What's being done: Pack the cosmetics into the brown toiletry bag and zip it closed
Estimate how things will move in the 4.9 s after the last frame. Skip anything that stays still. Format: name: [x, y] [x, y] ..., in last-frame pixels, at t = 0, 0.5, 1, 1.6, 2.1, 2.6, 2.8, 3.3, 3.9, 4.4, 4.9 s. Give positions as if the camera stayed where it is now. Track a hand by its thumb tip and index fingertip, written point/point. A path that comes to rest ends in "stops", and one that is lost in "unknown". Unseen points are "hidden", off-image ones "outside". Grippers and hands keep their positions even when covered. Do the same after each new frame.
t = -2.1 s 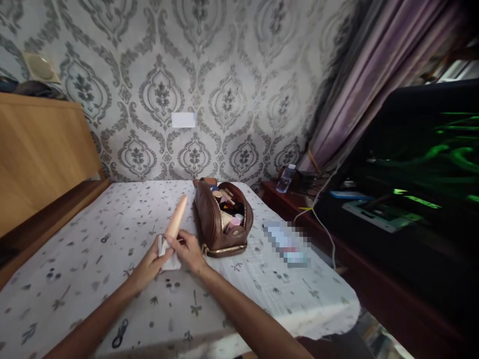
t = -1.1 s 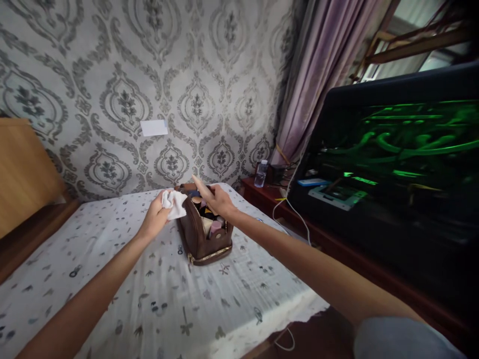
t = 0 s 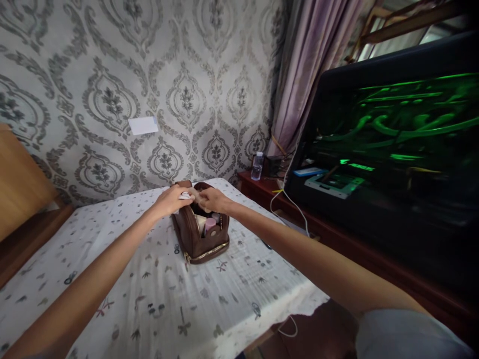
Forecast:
white tissue wipe: [184, 196] [176, 198] hidden hidden [174, 178] [177, 179] [174, 176] [180, 179] [182, 185] [169, 189] [169, 212]
left hand: [192, 199]/[191, 196] [186, 193]/[186, 191] [171, 187]/[168, 195] [183, 180]/[179, 186] [185, 180]/[180, 178] [186, 177]/[181, 176] [183, 177]/[179, 171] [189, 173]/[181, 176] [183, 187]/[191, 183] [173, 193]/[178, 187] [182, 248]/[182, 226]
right hand: [198, 202]/[201, 207] [203, 193]/[199, 198] [207, 197]/[208, 190] [204, 200]/[204, 193] [204, 200]/[204, 194] [203, 200]/[204, 192] [204, 200]/[204, 192] [205, 199]/[204, 192] [210, 193]/[206, 185] [211, 199]/[211, 192] [208, 210]/[210, 199]

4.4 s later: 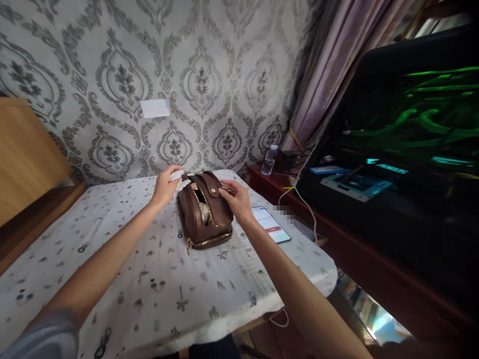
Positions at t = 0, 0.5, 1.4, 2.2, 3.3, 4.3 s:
white tissue wipe: [177, 175] [175, 196] [173, 241] stops
left hand: [180, 179]/[185, 174] [185, 233]/[186, 212] [195, 180]/[192, 174] [195, 176]/[199, 170] [190, 175]/[199, 170] [188, 171]/[196, 167]
right hand: [218, 189]/[218, 182] [214, 199]/[217, 188] [206, 191]/[211, 182] [203, 197]/[209, 181] [206, 218]/[212, 197] [188, 201]/[201, 179]

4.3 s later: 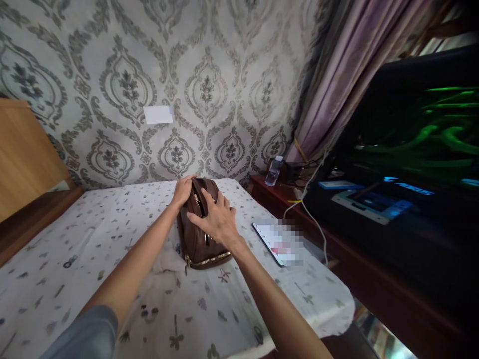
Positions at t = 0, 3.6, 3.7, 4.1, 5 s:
right hand: [188, 215]/[202, 190] [184, 201]/[196, 185] [185, 200]/[197, 187] [186, 198]/[196, 186] [183, 195]/[192, 186]

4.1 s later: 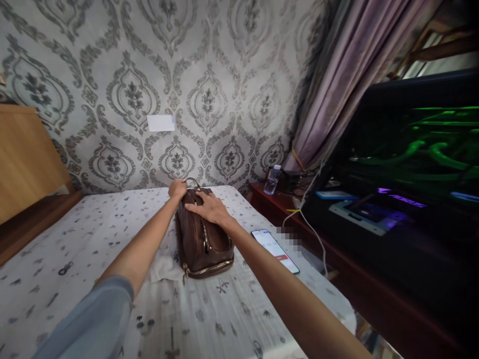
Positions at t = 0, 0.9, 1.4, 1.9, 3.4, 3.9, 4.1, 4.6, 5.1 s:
left hand: [186, 185]/[187, 187] [196, 184]/[194, 183] [201, 187]/[200, 188] [199, 183]/[200, 186] unknown

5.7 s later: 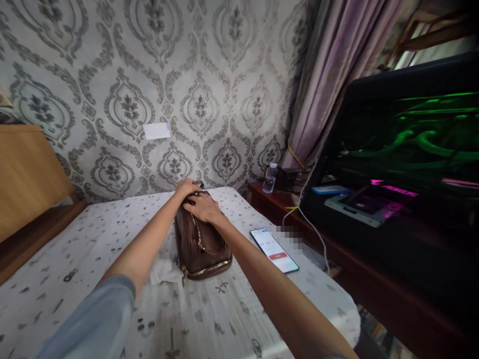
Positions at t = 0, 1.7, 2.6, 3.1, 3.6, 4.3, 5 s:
left hand: [200, 189]/[196, 189] [200, 187]/[197, 188] [192, 189]/[188, 191] [184, 187]/[184, 188] [185, 187]/[185, 189] [202, 188]/[199, 188] [204, 188]/[200, 191]
right hand: [184, 204]/[185, 198] [183, 206]/[195, 198] [184, 206]/[192, 198] [184, 206]/[188, 201] [184, 206]/[187, 200] [186, 207]/[196, 201] [186, 208]/[196, 202]

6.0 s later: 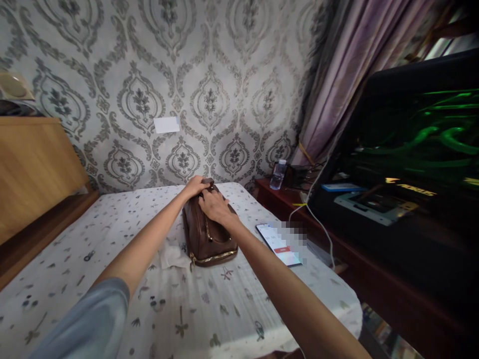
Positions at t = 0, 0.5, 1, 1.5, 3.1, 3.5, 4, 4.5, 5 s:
left hand: [210, 186]/[207, 188] [203, 187]/[207, 184] [201, 187]/[205, 183] [194, 183]/[194, 184] [205, 185]/[206, 186] [213, 184]/[209, 185] [213, 183]/[210, 185] [213, 185]/[212, 186] [198, 190]/[198, 191]
right hand: [201, 198]/[202, 194] [200, 198]/[201, 195] [200, 205]/[204, 193] stops

